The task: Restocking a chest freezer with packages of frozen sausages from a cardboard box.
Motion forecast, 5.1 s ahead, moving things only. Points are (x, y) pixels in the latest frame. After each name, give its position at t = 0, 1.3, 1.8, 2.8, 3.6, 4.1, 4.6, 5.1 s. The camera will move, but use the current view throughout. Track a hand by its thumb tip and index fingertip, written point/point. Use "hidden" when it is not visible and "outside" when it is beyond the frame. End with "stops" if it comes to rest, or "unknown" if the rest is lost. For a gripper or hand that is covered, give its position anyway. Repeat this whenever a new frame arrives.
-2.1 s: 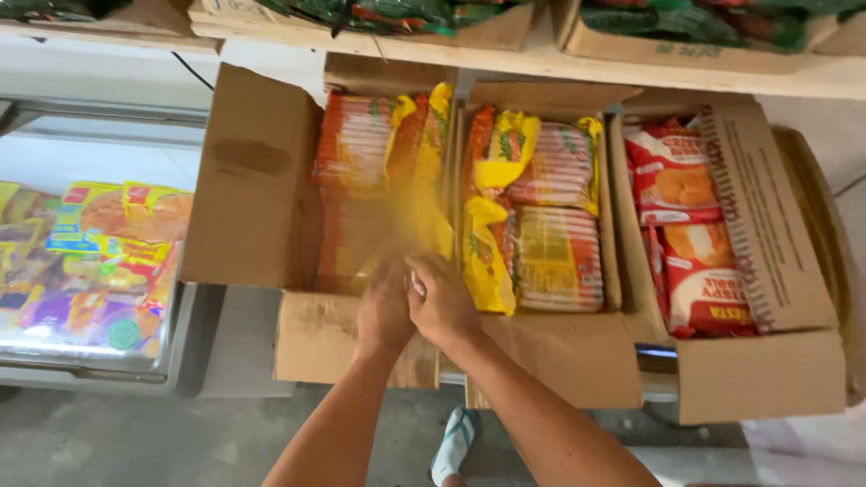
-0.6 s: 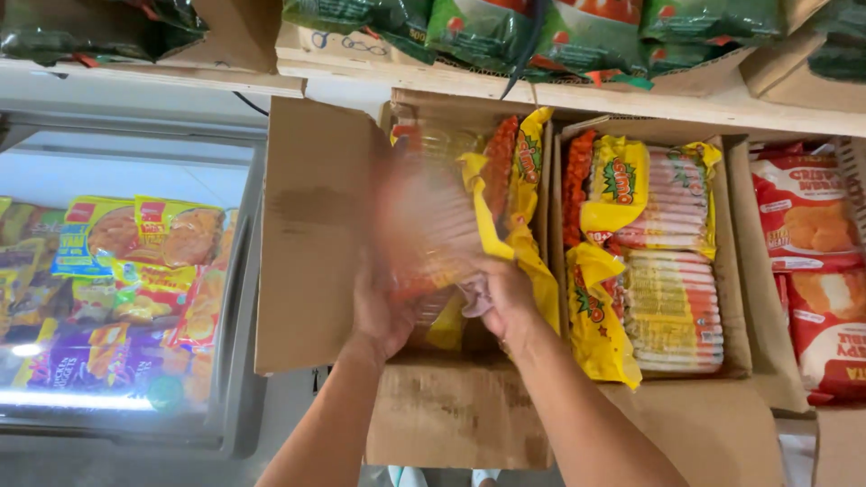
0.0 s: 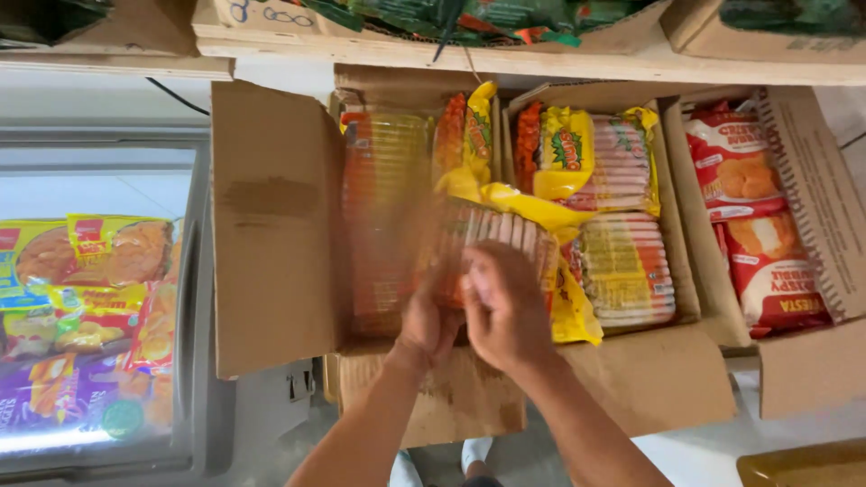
yellow and orange sausage pack: (494, 243) (520, 241) (503, 243) (521, 275) (524, 265) (516, 284) (500, 266) (494, 273)
small pink cloth: (472, 281) hidden hidden hidden (465, 304) (524, 268) (513, 237) (475, 321)
left hand: (437, 261)/(469, 259) (435, 275)/(456, 261) (437, 270)/(443, 260) (435, 280)/(429, 261) (432, 284)/(432, 267) (433, 277)/(424, 261) (436, 262)/(425, 251) (438, 266)/(439, 263)
right hand: (465, 279)/(472, 250) (456, 287)/(450, 251) (506, 209)/(532, 178) (489, 279)/(484, 272) (475, 315)/(468, 298) (520, 271)/(521, 263) (514, 254)/(514, 247) (482, 325)/(479, 324)

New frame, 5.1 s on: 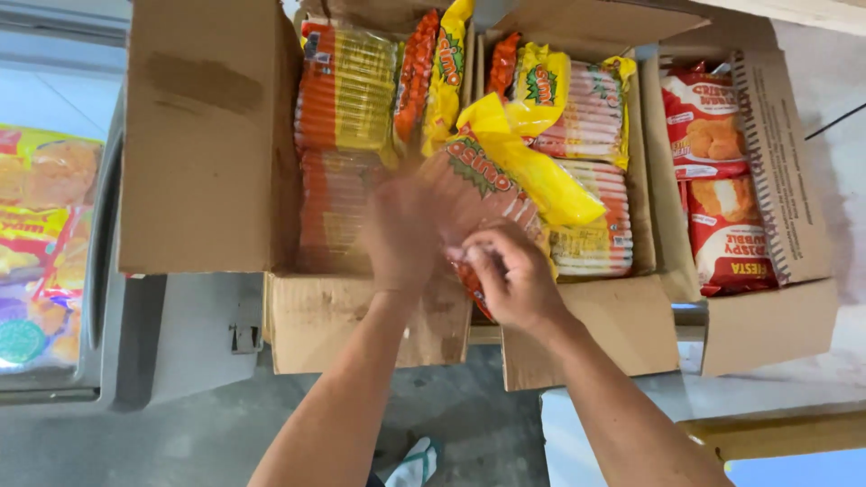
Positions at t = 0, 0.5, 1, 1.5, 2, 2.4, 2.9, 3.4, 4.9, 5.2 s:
yellow and orange sausage pack: (487, 200) (466, 174) (459, 177) (446, 187) (443, 181) (443, 174) (447, 175) (443, 160) (433, 172) (435, 169)
small pink cloth: (457, 253) (469, 233) (479, 214) (490, 196) (490, 174) (484, 215) (503, 179) (512, 155) (512, 163) (498, 182)
left hand: (424, 193)/(425, 191) (430, 191)/(379, 161) (411, 181)/(381, 165) (401, 185)/(371, 173) (402, 180)/(370, 167) (388, 180)/(360, 166) (396, 175)/(366, 163) (400, 176)/(371, 165) (377, 177)/(356, 168) (386, 178)/(360, 167)
right hand: (464, 258)/(462, 256) (442, 261)/(437, 257) (476, 199)/(476, 188) (505, 198)/(509, 193) (501, 169)/(506, 165) (482, 231)/(486, 216) (506, 198)/(510, 194) (513, 171)/(518, 169) (514, 169)/(505, 148) (491, 192)/(488, 165)

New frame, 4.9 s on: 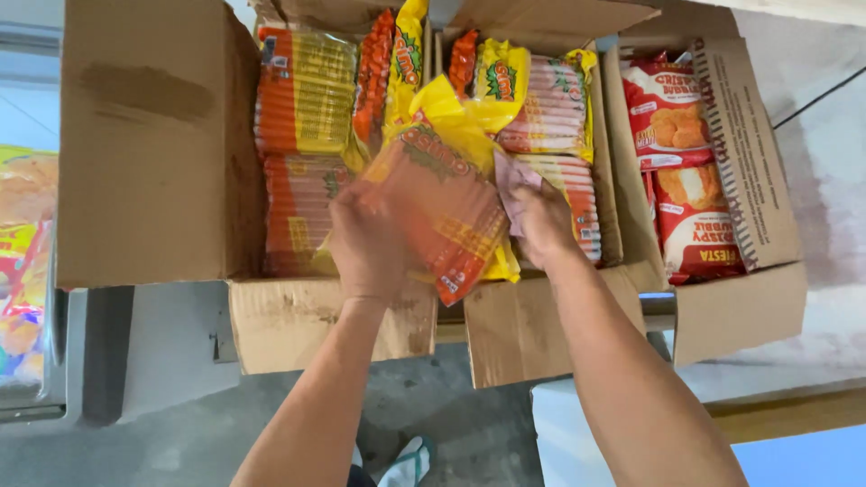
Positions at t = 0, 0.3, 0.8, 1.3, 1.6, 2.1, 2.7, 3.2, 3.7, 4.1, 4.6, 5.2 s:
yellow and orange sausage pack: (433, 192) (435, 189) (438, 192) (437, 194) (438, 192) (437, 192) (440, 199) (483, 194) (459, 208) (464, 202) (506, 185) (601, 302)
small pink cloth: (513, 183) (499, 201) (497, 203) (502, 213) (512, 204) (506, 208) hidden hidden hidden hidden hidden hidden
left hand: (379, 197)/(359, 189) (387, 198)/(362, 187) (395, 203)/(371, 190) (395, 202)/(370, 188) (394, 202)/(369, 190) (395, 202)/(370, 188) (395, 208)/(386, 182) (462, 262)/(465, 189) (418, 216)/(422, 178) (468, 250)/(470, 217) (519, 240)/(516, 214) (549, 270)/(550, 240)
right hand: (514, 188)/(506, 168) (492, 211)/(489, 185) (491, 215)/(492, 189) (497, 224)/(499, 194) (510, 208)/(502, 193) (494, 228)/(502, 181) (444, 235)/(443, 180) (502, 189)/(482, 174) (521, 231)/(510, 229) (463, 207)/(452, 172) (628, 178)/(636, 155) (643, 335)/(615, 316)

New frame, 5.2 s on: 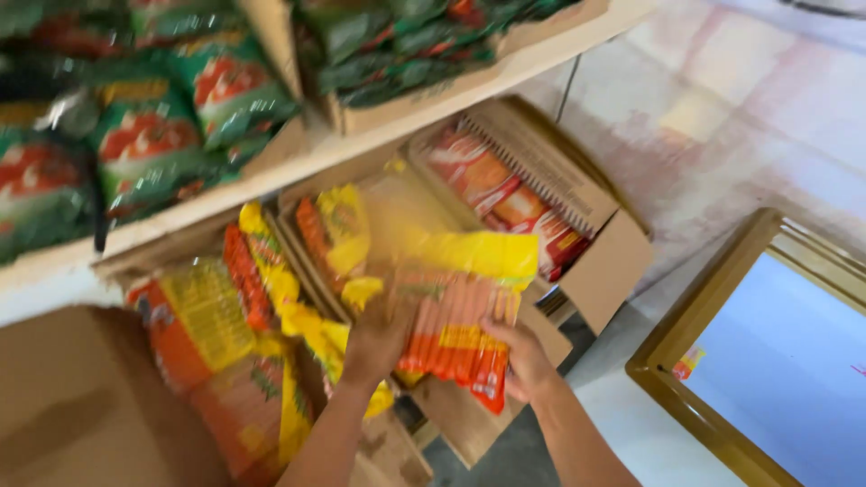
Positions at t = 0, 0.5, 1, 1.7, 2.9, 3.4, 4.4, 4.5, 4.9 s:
yellow and orange sausage pack: (457, 311) (605, 348) (774, 356) (823, 361) (736, 338) (710, 337) (710, 317) (711, 317) (693, 319)
small pink cloth: hidden hidden hidden hidden hidden hidden (689, 357) (674, 375) (667, 353)
left hand: (411, 305)/(404, 286) (558, 324)/(559, 319) (709, 330)/(700, 336) (754, 341)/(730, 348) (694, 329)/(686, 329) (673, 337)/(665, 329) (677, 329)/(692, 313) (678, 323)/(695, 312) (663, 329)/(677, 316)
right hand: (493, 319)/(475, 318) (638, 350)/(608, 369) (807, 377)/(753, 378) (839, 386)/(794, 392) (729, 370)/(723, 366) (702, 363)/(698, 360) (703, 349)/(702, 343) (688, 368)/(682, 368) (671, 351)/(673, 348)

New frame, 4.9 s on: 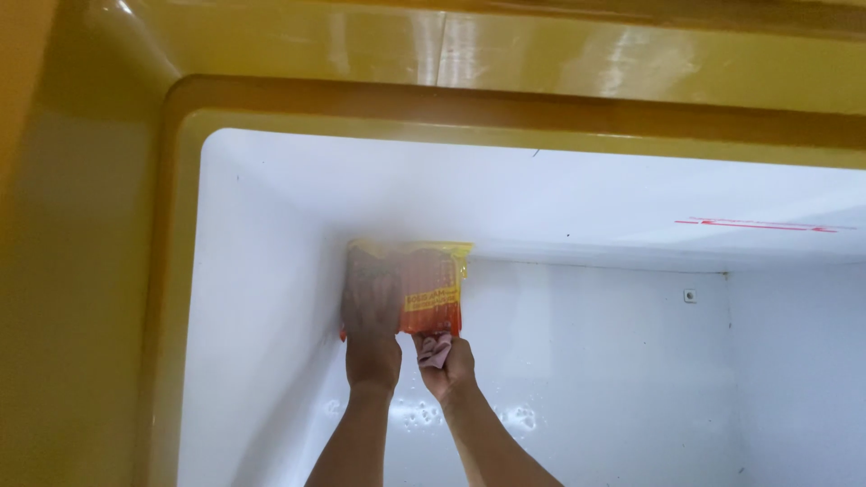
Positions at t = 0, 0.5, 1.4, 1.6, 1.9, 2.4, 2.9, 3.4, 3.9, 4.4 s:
yellow and orange sausage pack: (406, 288) (403, 292) (380, 384) stops
small pink cloth: (433, 349) (431, 379) (468, 480) outside outside hidden hidden hidden hidden hidden
left hand: (381, 334)/(388, 287) (374, 334)/(384, 286) outside/(388, 424) outside/(405, 453) outside unknown
right hand: (437, 341)/(437, 328) (433, 371)/(424, 362) (481, 479)/(478, 450) outside/(491, 486) outside unknown

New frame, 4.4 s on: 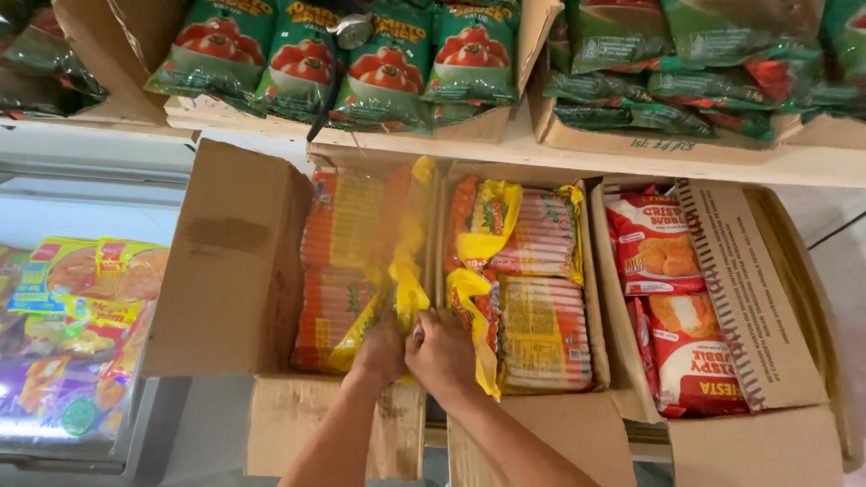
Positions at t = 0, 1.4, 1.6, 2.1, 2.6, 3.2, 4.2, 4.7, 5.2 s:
yellow and orange sausage pack: (406, 295) (455, 266) (457, 261) (463, 276) (465, 269) (456, 255) (460, 255) (446, 263) (452, 260)
small pink cloth: (418, 331) (462, 250) hidden hidden hidden (541, 267) hidden hidden (473, 256)
left hand: (410, 349)/(390, 312) (432, 294)/(426, 274) (432, 282)/(429, 263) (429, 275)/(418, 251) (426, 276)/(413, 249) (418, 290)/(406, 252) (420, 299)/(425, 275) (417, 285)/(413, 273) (417, 289)/(422, 267)
right hand: (418, 330)/(420, 317) (462, 258)/(468, 224) (454, 257)/(460, 222) (467, 252)/(476, 226) (478, 250)/(472, 229) (490, 247)/(518, 244) (439, 270)/(433, 254) (449, 271)/(446, 266) (475, 266)/(477, 247)

